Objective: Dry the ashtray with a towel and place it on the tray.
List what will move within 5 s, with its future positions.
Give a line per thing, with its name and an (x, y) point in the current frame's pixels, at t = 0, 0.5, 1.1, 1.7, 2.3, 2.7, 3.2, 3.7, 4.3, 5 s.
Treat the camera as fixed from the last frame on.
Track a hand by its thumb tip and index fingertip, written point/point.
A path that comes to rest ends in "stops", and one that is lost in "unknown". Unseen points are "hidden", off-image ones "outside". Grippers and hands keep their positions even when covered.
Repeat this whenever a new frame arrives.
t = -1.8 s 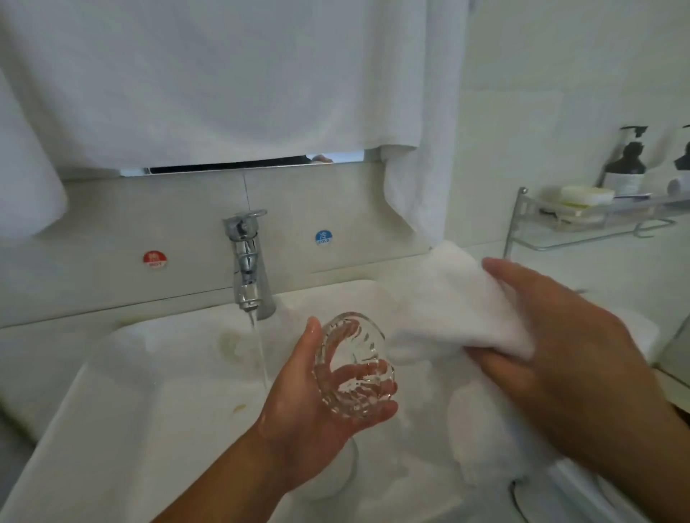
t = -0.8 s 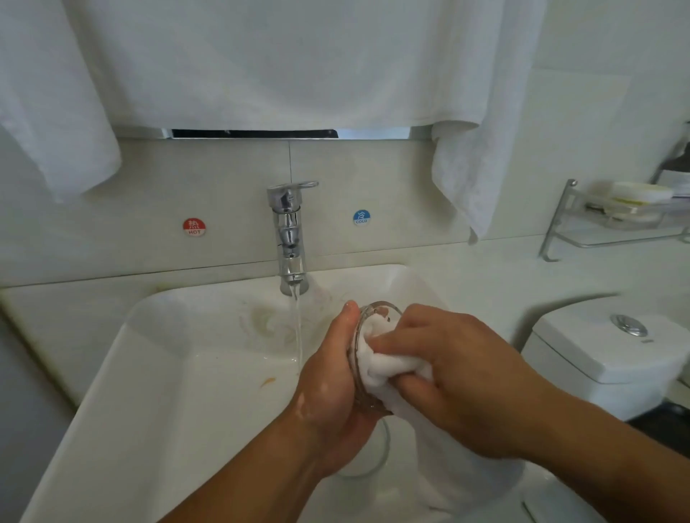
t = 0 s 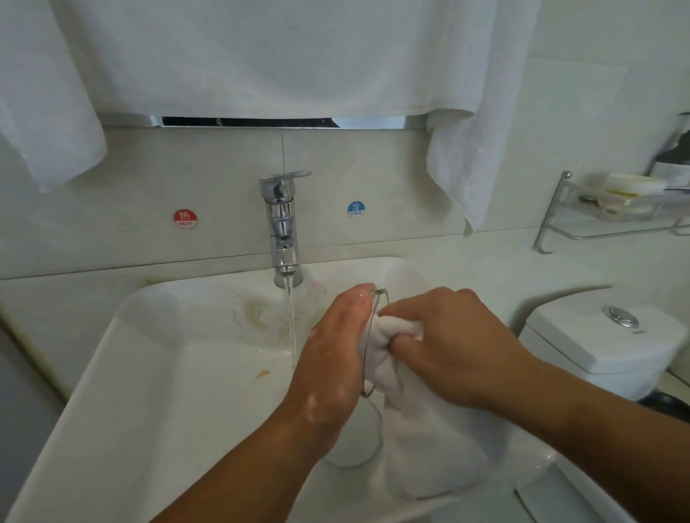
ribbed clear glass ashtray: (373, 340) (375, 302) (376, 334) (377, 317) (400, 322) (407, 310) (360, 309) (366, 325) (372, 318) (373, 310)
white hand towel: (431, 426) (440, 405) (437, 410) (426, 423) (435, 391) (422, 387) (413, 379) (413, 306) (405, 364) (384, 356)
left hand: (371, 278)/(393, 295) (364, 292)/(385, 263) (360, 280)/(395, 301) (371, 279)/(389, 281) (442, 349)/(404, 267) (377, 293)/(369, 271) (370, 292)/(356, 270) (340, 281)/(356, 249) (364, 288)/(370, 250) (365, 286)/(396, 285)
right hand: (397, 331)/(403, 349) (391, 346)/(367, 331) (398, 355)/(392, 340) (379, 338)/(380, 348) (416, 274)/(408, 283) (438, 295)/(417, 278) (396, 304)/(418, 270) (386, 307)/(412, 262) (384, 318)/(407, 238) (383, 265)/(375, 234)

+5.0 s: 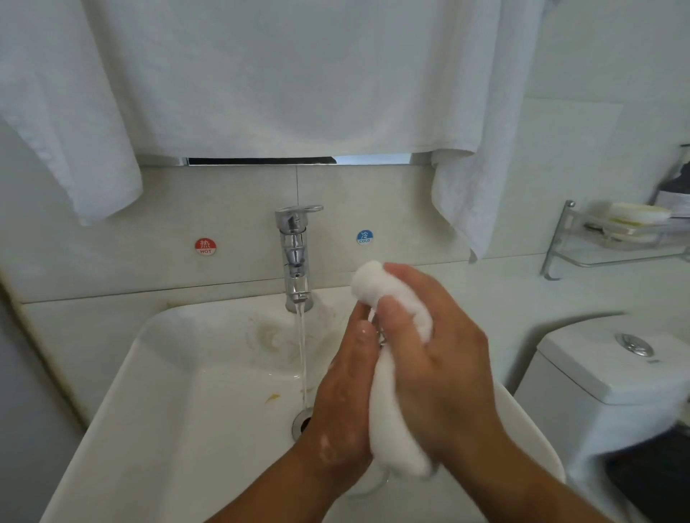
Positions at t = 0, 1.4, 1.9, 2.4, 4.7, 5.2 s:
ribbed clear glass ashtray: (381, 338) hidden hidden (505, 414) outside outside
white hand towel: (390, 383) hidden hidden (514, 387) hidden hidden

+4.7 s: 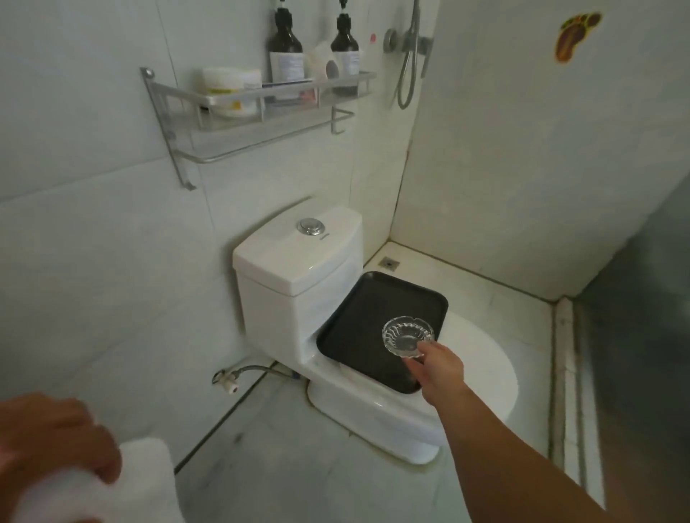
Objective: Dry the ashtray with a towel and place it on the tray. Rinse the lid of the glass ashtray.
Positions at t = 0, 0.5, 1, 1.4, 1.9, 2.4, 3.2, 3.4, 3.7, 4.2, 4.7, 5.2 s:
ribbed clear glass ashtray: (408, 336) (393, 354) (388, 362) (388, 362) hidden hidden hidden hidden hidden hidden hidden hidden
white hand towel: hidden hidden (123, 490) outside outside outside stops
right hand: (414, 347)/(419, 343) (402, 365)/(402, 367) (384, 330)/(399, 316) outside outside outside outside outside outside unknown

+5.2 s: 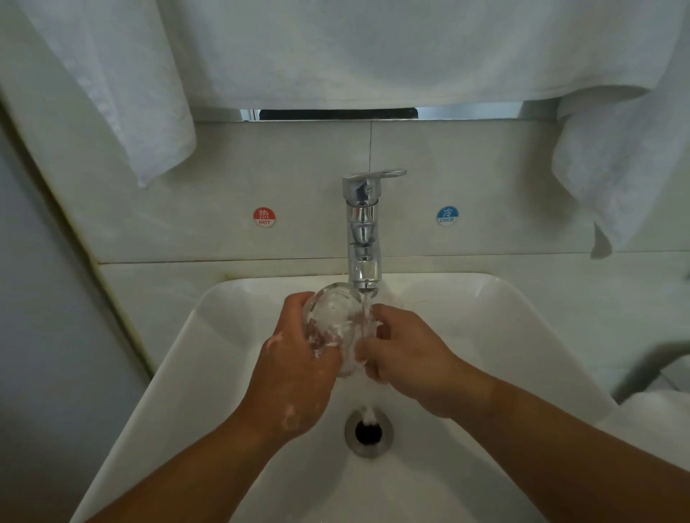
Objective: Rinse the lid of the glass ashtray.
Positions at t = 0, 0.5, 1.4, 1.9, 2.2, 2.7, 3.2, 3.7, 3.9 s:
left hand: (347, 330)/(328, 291) (339, 317)/(325, 300) (336, 342)/(328, 314) (345, 332)/(324, 295) (343, 332)/(330, 300) (339, 329)/(326, 302) (336, 339)/(323, 304) (345, 330)/(322, 295) (335, 331)/(323, 299)
right hand: (365, 344)/(354, 344) (364, 332)/(351, 341) (369, 340)/(357, 343) (365, 334)/(355, 348) (371, 322)/(363, 345) (354, 336)/(340, 332) (364, 326)/(357, 349) (355, 339)/(344, 341) (360, 327)/(355, 343)

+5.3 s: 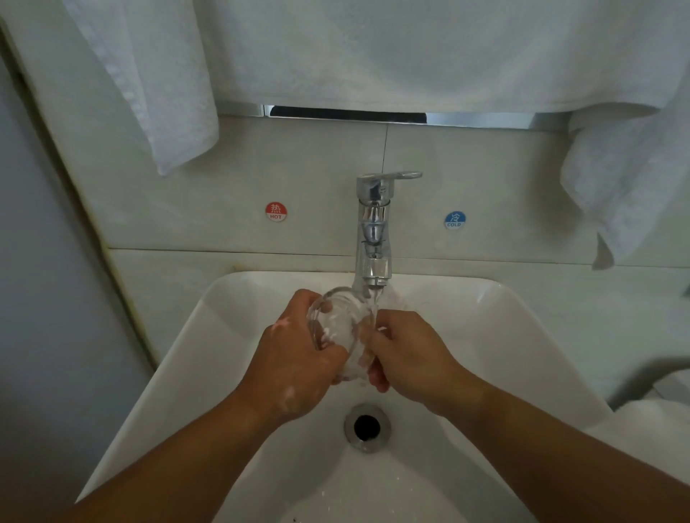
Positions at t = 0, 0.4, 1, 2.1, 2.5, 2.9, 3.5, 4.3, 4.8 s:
round clear glass ashtray lid: (344, 331) (345, 325) (346, 325) (347, 339) (348, 335) (350, 338) (358, 342) (357, 336) (364, 345)
left hand: (342, 334)/(331, 300) (340, 334)/(331, 303) (342, 328)/(331, 301) (348, 352)/(339, 308) (348, 352)/(337, 304) (354, 367)/(347, 309) (369, 378)/(364, 318) (370, 367)/(351, 312) (380, 395)/(368, 314)
right hand: (369, 325)/(360, 341) (365, 318)/(359, 337) (356, 343)/(352, 331) (370, 331)/(361, 341) (378, 328)/(370, 354) (376, 330)/(375, 351) (360, 325)/(372, 334) (352, 342)/(366, 332) (347, 341)/(356, 337)

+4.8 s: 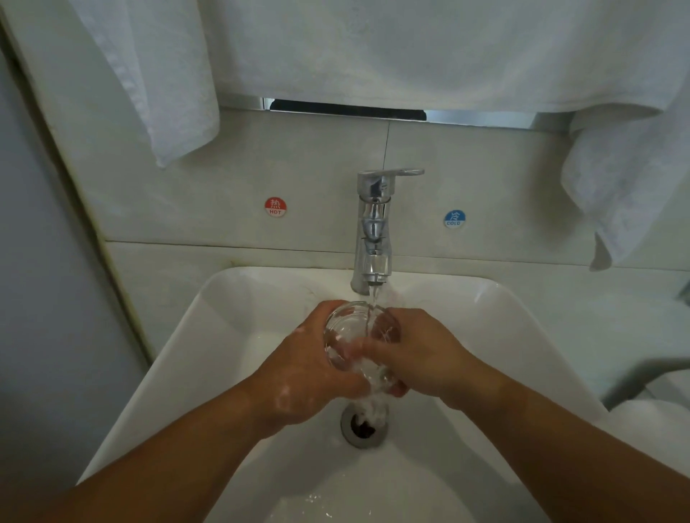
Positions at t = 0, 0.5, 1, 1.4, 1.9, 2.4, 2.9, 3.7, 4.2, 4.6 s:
round clear glass ashtray lid: (362, 342) (368, 347) (370, 346) (372, 347) (361, 334) (347, 338) (343, 325) (350, 332) stops
left hand: (378, 392)/(367, 311) (385, 412)/(372, 309) (385, 408)/(373, 304) (391, 409)/(376, 306) (375, 393)/(359, 300) (355, 358)/(349, 300) (359, 340)/(335, 280) (353, 349)/(343, 284) (357, 354)/(349, 295) (363, 356)/(345, 294)
right hand: (346, 337)/(355, 334) (341, 350)/(363, 331) (347, 333)/(373, 331) (354, 317)/(370, 321) (378, 351)/(361, 322) (376, 327)/(365, 334) (359, 346)/(350, 341) (366, 341)/(361, 341) (379, 317)/(374, 341) (381, 322)/(375, 344)

